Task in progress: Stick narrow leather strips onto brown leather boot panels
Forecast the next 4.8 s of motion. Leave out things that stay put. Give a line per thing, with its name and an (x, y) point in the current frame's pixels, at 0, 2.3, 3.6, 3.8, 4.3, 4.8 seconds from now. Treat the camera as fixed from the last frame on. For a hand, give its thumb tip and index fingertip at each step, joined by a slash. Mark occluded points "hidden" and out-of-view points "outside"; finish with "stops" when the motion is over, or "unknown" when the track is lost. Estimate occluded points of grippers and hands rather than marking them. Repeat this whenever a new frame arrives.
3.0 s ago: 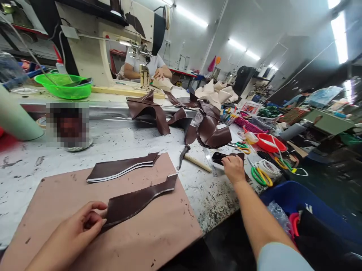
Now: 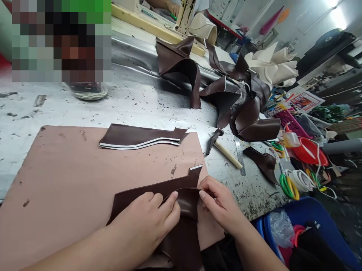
narrow brown leather strip: (156, 190) (135, 158) stops
curved brown leather heel piece: (182, 226) (161, 148) stops
large brown leather boot panel: hidden hidden outside outside outside (164, 254)

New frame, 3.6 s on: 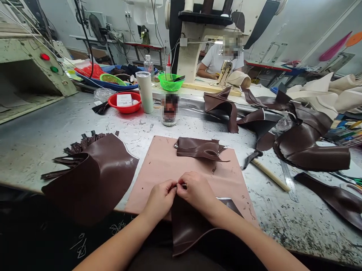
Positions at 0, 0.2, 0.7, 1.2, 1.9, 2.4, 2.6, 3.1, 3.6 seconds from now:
narrow brown leather strip: (198, 143) (198, 143) (198, 143) (198, 143) (190, 159) (192, 162) (192, 162) (194, 163) (195, 164)
curved brown leather heel piece: (205, 153) (205, 153) (205, 153) (205, 153) (204, 167) (207, 169) (206, 170) (208, 173) (209, 179)
large brown leather boot panel: (195, 224) (194, 223) (198, 216) (205, 217) (203, 219) (204, 220) (203, 221) (205, 220) (210, 220)
left hand: (177, 187)/(183, 190) (178, 187)/(182, 190) (176, 185)/(175, 180) (175, 187)/(174, 189) (173, 199)/(179, 193) (173, 199)/(179, 193) (172, 199)/(179, 193) (176, 201)/(179, 195) (194, 212)/(193, 182)
right hand: (180, 184)/(178, 187) (182, 185)/(178, 187) (202, 178)/(199, 183) unknown

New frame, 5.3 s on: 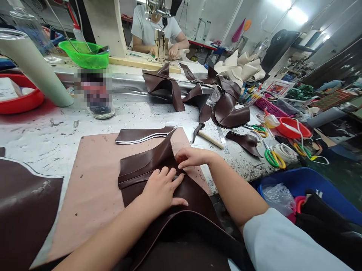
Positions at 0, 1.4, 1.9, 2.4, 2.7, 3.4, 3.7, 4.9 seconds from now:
large brown leather boot panel: (184, 202) (159, 95) stops
narrow brown leather strip: (144, 135) (144, 135) (144, 135) (148, 138) (142, 143) (166, 168) (166, 166) (157, 167)
right hand: (178, 168)/(178, 165) (137, 58)/(136, 46) (108, 96)/(93, 91) (119, 145)/(119, 137) (122, 149)/(117, 147) (133, 184)/(131, 188) (135, 181)/(134, 186) (207, 159)/(212, 166)

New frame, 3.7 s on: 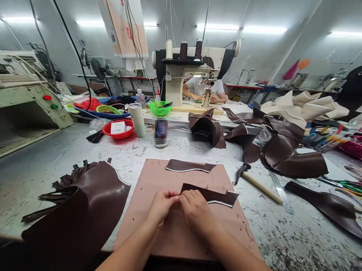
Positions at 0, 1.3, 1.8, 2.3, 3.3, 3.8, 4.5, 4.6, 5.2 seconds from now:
narrow brown leather strip: (209, 195) (200, 195) (200, 193) (200, 191) (201, 193) (200, 196) (199, 193) stops
curved brown leather heel piece: (327, 205) (327, 205) (317, 182) (325, 193) (216, 217) (213, 232) (217, 224) (215, 222) (218, 221)
left hand: (184, 197)/(180, 196) (176, 193)/(169, 189) unknown
right hand: (183, 200)/(180, 204) (258, 204)/(266, 216) (305, 187)/(294, 182) (315, 187)/(309, 186) (182, 205)/(183, 209) (206, 202)/(211, 206) (217, 194)/(222, 202) (222, 196)/(227, 203) (223, 198)/(226, 202)

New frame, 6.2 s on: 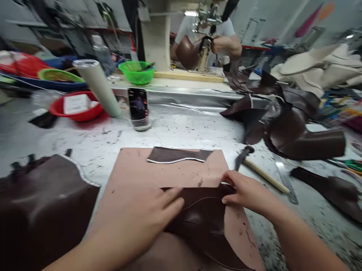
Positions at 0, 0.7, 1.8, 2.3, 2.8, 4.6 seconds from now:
narrow brown leather strip: (189, 193) (174, 160) stops
curved brown leather heel piece: (205, 226) (181, 174) stops
large brown leather boot panel: (45, 207) hidden outside hidden hidden outside
right hand: (226, 196)/(223, 185) (200, 163)/(200, 151) outside unknown

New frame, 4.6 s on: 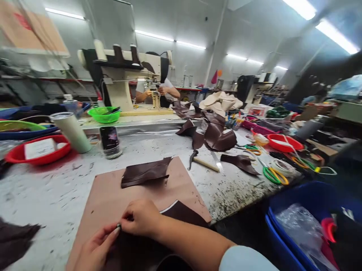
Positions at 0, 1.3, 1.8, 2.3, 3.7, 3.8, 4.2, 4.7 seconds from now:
narrow brown leather strip: (146, 168) (146, 168) (146, 168) (142, 192) (141, 198) stops
curved brown leather heel piece: (152, 176) (152, 176) (152, 176) (149, 198) (150, 202) (151, 202) (156, 205) (156, 205)
large brown leather boot panel: (156, 245) (158, 261) (147, 263) (150, 259) (154, 258) (156, 259) (164, 251) (170, 246)
right hand: (119, 225)/(118, 223) (178, 208)/(182, 215) (162, 223)/(160, 221) (141, 207)/(135, 205) (150, 216)/(149, 221) (149, 219)/(150, 224) (164, 204)/(165, 198) (166, 203)/(161, 195)

